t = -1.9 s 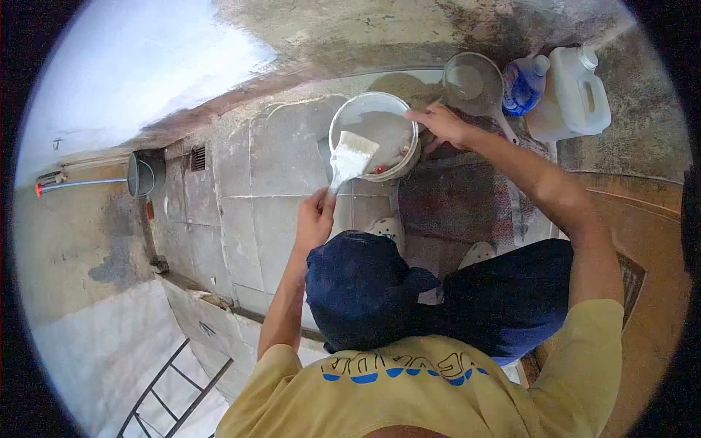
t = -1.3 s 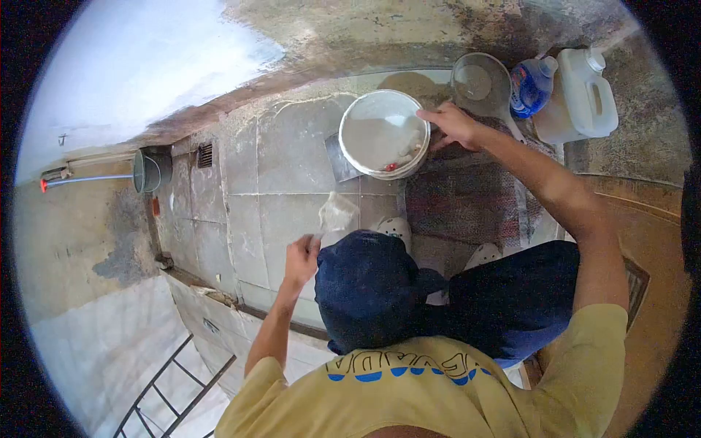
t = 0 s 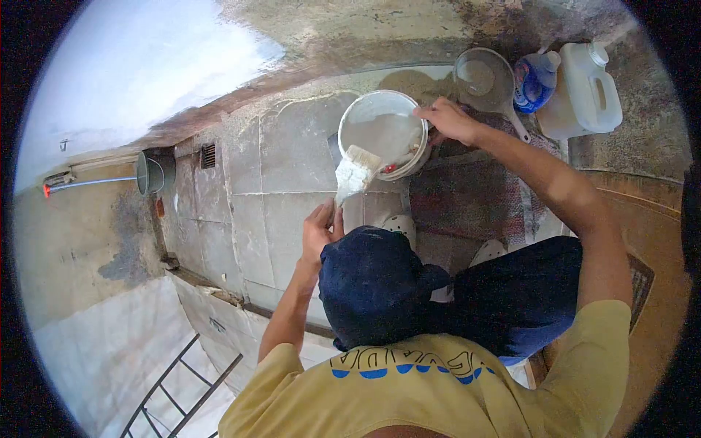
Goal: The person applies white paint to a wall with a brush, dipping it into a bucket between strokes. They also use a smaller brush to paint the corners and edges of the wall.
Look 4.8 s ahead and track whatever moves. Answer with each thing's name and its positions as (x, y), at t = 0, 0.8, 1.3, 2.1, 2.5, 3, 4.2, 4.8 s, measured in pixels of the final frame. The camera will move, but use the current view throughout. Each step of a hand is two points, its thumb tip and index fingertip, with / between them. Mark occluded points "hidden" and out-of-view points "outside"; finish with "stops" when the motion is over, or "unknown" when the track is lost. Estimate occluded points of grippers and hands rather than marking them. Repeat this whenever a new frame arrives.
wide white paint brush: (353, 176) (295, 140) (368, 135) (378, 147) (377, 143) (387, 121) hidden hidden
left hand: (337, 207)/(335, 201) (282, 170)/(282, 161) (353, 117)/(354, 113) (383, 125)/(380, 118) (383, 121)/(377, 109) (375, 78)/(349, 70) unknown
right hand: (411, 107)/(422, 115) (416, 106)/(432, 121) (416, 106)/(435, 119) (415, 109)/(431, 121) (418, 108)/(431, 116) (441, 105)/(452, 109) (439, 125)/(446, 116) (448, 132)/(444, 118)

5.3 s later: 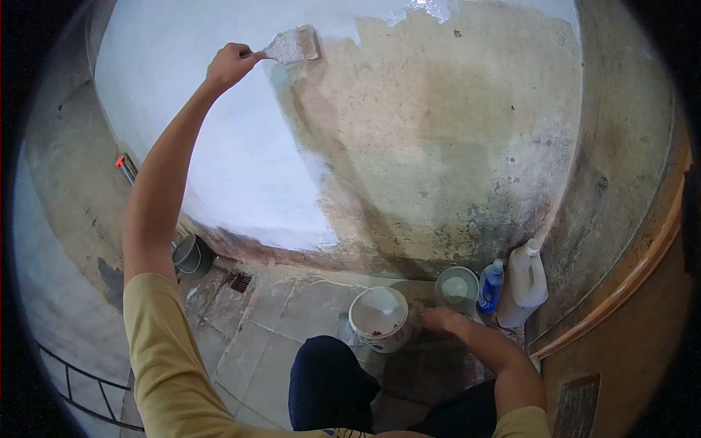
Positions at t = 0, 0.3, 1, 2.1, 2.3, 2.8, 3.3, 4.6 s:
wide white paint brush: (287, 47) (292, 52) (285, 48) (279, 63) (240, 84) (284, 49) (216, 90) (250, 35)
left hand: (264, 51)/(250, 57) (271, 57)/(258, 62) (263, 56)/(251, 62) (259, 69)/(248, 73) (223, 90)/(212, 97) (261, 54)/(249, 60) (204, 95)/(191, 106) (230, 43)/(219, 50)
right hand: (422, 322)/(427, 318) (423, 327)/(431, 322) (423, 325)/(427, 323) (424, 328)/(430, 324) (424, 326)/(431, 323) (425, 329)/(434, 325) (423, 327)/(431, 323) (437, 338)/(438, 333)

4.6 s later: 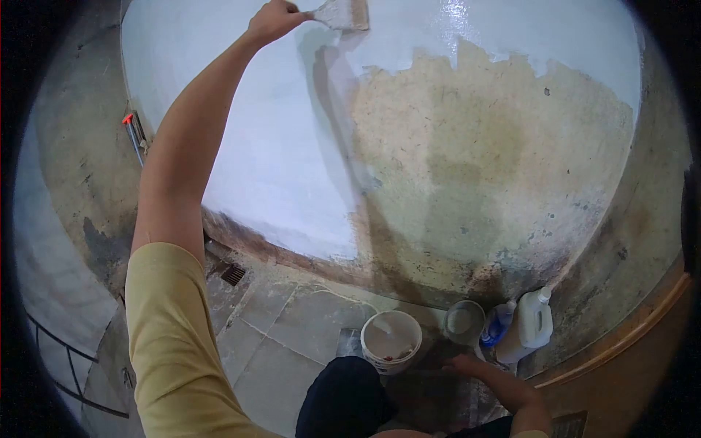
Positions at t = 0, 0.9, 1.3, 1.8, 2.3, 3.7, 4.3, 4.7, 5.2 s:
wide white paint brush: (335, 13) (414, 266) (451, 338) (430, 337) (446, 323) (407, 323) (384, 331) (383, 336) (400, 328)
left hand: (311, 14)/(292, 18) (399, 247)/(388, 233) (444, 330)/(437, 317) (433, 325)/(425, 317) (450, 319)/(438, 313) (497, 385)/(492, 383) (514, 347)/(508, 352) (519, 347)/(516, 347) (510, 353)/(508, 349)
right hand: (443, 367)/(442, 361) (445, 355)/(448, 352) (445, 351)/(450, 349) (468, 311)/(470, 300) (452, 325)/(452, 308) (420, 323)/(421, 318) (388, 335)/(384, 334) (384, 333)/(385, 332) (423, 314)/(422, 315)

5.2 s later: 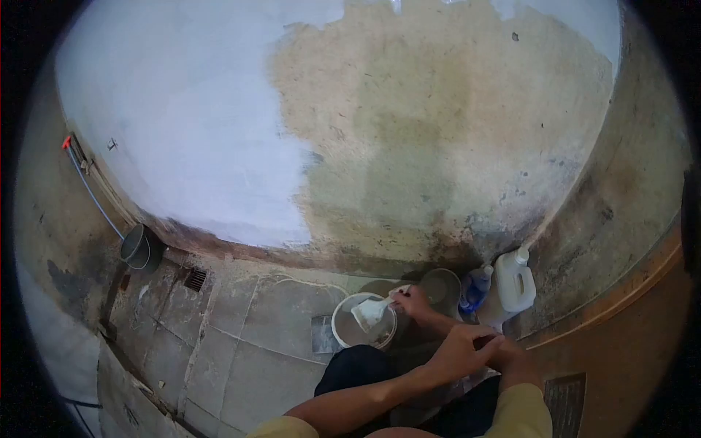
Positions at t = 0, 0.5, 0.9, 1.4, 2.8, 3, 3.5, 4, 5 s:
wide white paint brush: (371, 312) (383, 277) (465, 57) outside outside outside outside outside (280, 5)
left hand: (499, 338)/(496, 332) (499, 342)/(497, 336) (501, 327)/(494, 329) (508, 327)/(501, 331) (505, 318)/(498, 323) (506, 318)/(498, 323) (509, 318)/(499, 327) (506, 319)/(499, 324) (501, 327)/(504, 321)
right hand: (393, 294)/(392, 294) (416, 265)/(413, 266) (529, 88)/(519, 82) outside outside outside outside outside outside

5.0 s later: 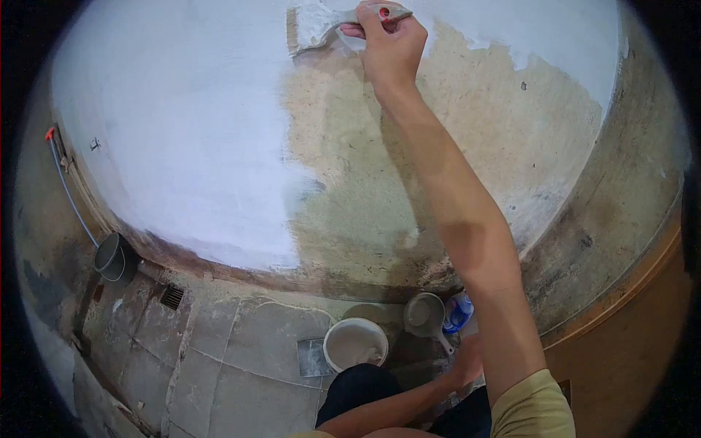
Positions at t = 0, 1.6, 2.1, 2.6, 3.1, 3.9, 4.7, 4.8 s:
wide white paint brush: (321, 24) (381, 187) (235, 366) (347, 318) (348, 349) (348, 345) (360, 295) (369, 266)
left hand: (494, 346)/(497, 340) (395, 359)/(391, 368) (376, 404)/(363, 413) (463, 360)/(456, 353) (470, 360)/(463, 356) (463, 360)/(455, 359) (464, 363)/(456, 364) (466, 365)/(458, 364)
right hand: (364, 6)/(361, 13) (443, 201)/(433, 189) (252, 360)/(238, 354) (366, 318)/(357, 311) (352, 349)/(343, 348) (348, 346)/(345, 345) (385, 278)/(381, 275) (407, 257)/(402, 250)

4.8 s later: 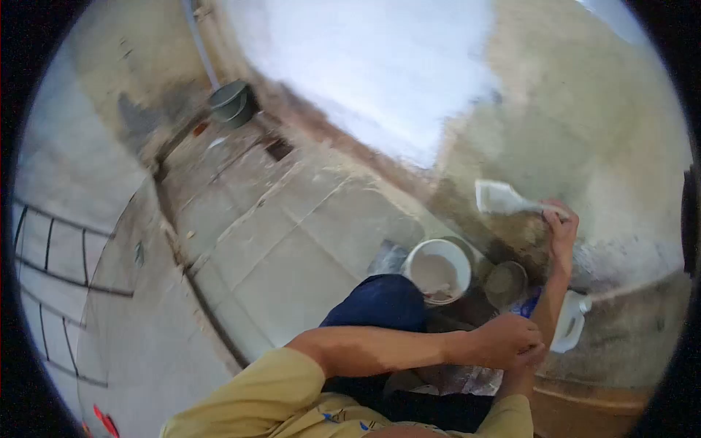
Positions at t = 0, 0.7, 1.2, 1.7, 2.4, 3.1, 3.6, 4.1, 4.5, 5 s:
wide white paint brush: (505, 199) hidden hidden hidden hidden hidden hidden hidden outside hidden
left hand: (535, 351)/(529, 346) (536, 349)/(534, 344) (541, 345)/(535, 340) (541, 346)/(535, 341) (542, 344)/(535, 341) (542, 349)/(535, 345) (541, 351)/(535, 347) (534, 365)/(532, 359) (530, 366)/(535, 357) (535, 372)/(532, 363)

